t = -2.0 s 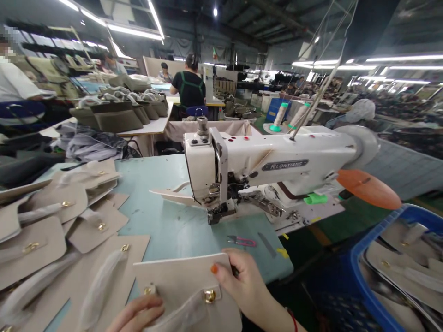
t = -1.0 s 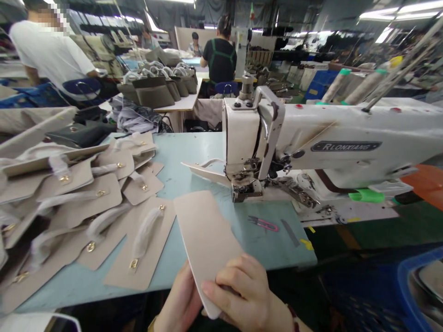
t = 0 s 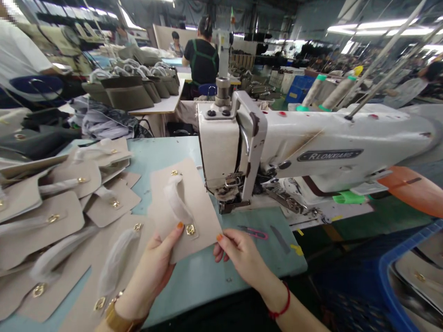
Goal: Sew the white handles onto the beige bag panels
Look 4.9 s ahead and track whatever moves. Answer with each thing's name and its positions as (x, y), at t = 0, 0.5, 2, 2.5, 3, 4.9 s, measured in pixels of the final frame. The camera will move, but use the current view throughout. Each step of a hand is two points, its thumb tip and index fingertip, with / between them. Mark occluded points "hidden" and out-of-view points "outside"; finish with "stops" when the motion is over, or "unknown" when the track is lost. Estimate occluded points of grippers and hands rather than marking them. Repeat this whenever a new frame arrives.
beige bag panel with white handle: (183, 208) (193, 199) (192, 194) (189, 191) (184, 195) (194, 230)
beige bag panel with white handle: (187, 183) (187, 183) (187, 183) (187, 183) hidden (173, 186)
pink thread snips: (254, 233) (254, 233) (254, 233) (254, 233) (254, 233) (266, 228)
left hand: (185, 226)/(184, 216) (198, 198)/(198, 194) (200, 206)/(195, 217) (200, 204)/(196, 210) (197, 208)/(195, 218) (170, 173)/(172, 172)
right hand: (218, 236)/(216, 253) (220, 209)/(214, 223) (220, 204)/(213, 222) (212, 202)/(201, 218) (211, 204)/(204, 221) (271, 232)/(265, 231)

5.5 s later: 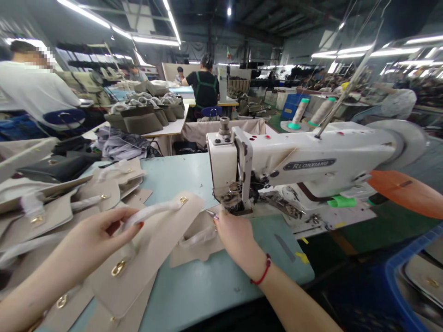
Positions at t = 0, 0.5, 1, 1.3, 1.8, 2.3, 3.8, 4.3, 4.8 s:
beige bag panel with white handle: (199, 240) (199, 240) (196, 235) (189, 239) (187, 231) (185, 228) (185, 225) (185, 218) (188, 213)
pink thread snips: (214, 216) (262, 238) (265, 241) stops
right hand: (219, 220)/(223, 222) (267, 244)/(263, 241) (229, 224)/(228, 236) (228, 225)/(230, 241) (227, 219)/(228, 237) (228, 227)/(224, 241) (228, 224)/(225, 244) (227, 216)/(224, 235) (224, 209)/(221, 226)

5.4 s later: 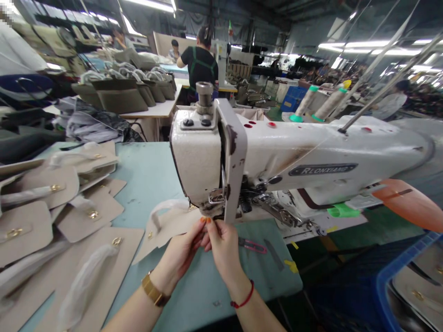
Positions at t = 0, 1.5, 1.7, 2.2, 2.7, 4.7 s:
beige bag panel with white handle: (170, 224) (169, 242) (173, 247) (167, 239) (181, 265) (199, 270)
left hand: (205, 217)/(207, 234) (204, 213)/(200, 228) (206, 216)/(207, 227) unknown
right hand: (208, 218)/(206, 238) (220, 254)/(213, 261) (220, 245)/(213, 240) (196, 219)/(185, 227) (203, 225)/(210, 242) (210, 244)/(215, 261)

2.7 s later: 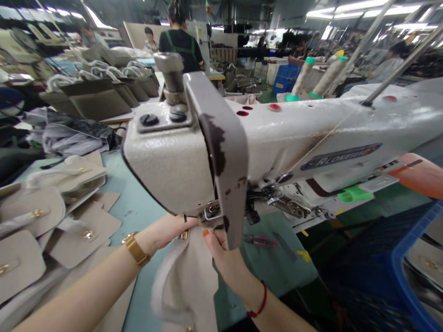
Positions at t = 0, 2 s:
beige bag panel with white handle: (188, 281) (209, 283)
left hand: (206, 216)/(203, 206) (210, 242)/(205, 236)
right hand: (207, 232)/(217, 249) (217, 252)/(225, 268)

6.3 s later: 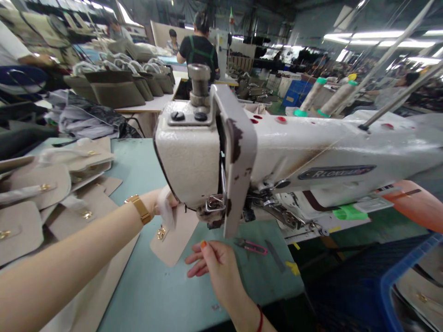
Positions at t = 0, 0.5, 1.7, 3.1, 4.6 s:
beige bag panel with white handle: (180, 234) (187, 242) (193, 241) (196, 235) (188, 229)
right hand: (204, 237)/(191, 251) (211, 239)/(205, 259) (206, 227)/(209, 245) (224, 222)/(221, 232) (206, 235)/(208, 253)

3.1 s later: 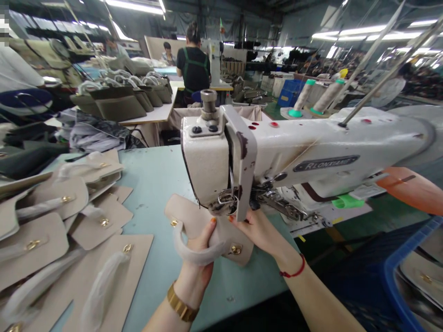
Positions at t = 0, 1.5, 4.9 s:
beige bag panel with white handle: (208, 232) (200, 227) (172, 226)
left hand: (218, 220)/(208, 211) (204, 205)/(204, 200) (193, 239)/(201, 216)
right hand: (232, 218)/(230, 228) (217, 231)/(220, 248) (210, 223)/(212, 239)

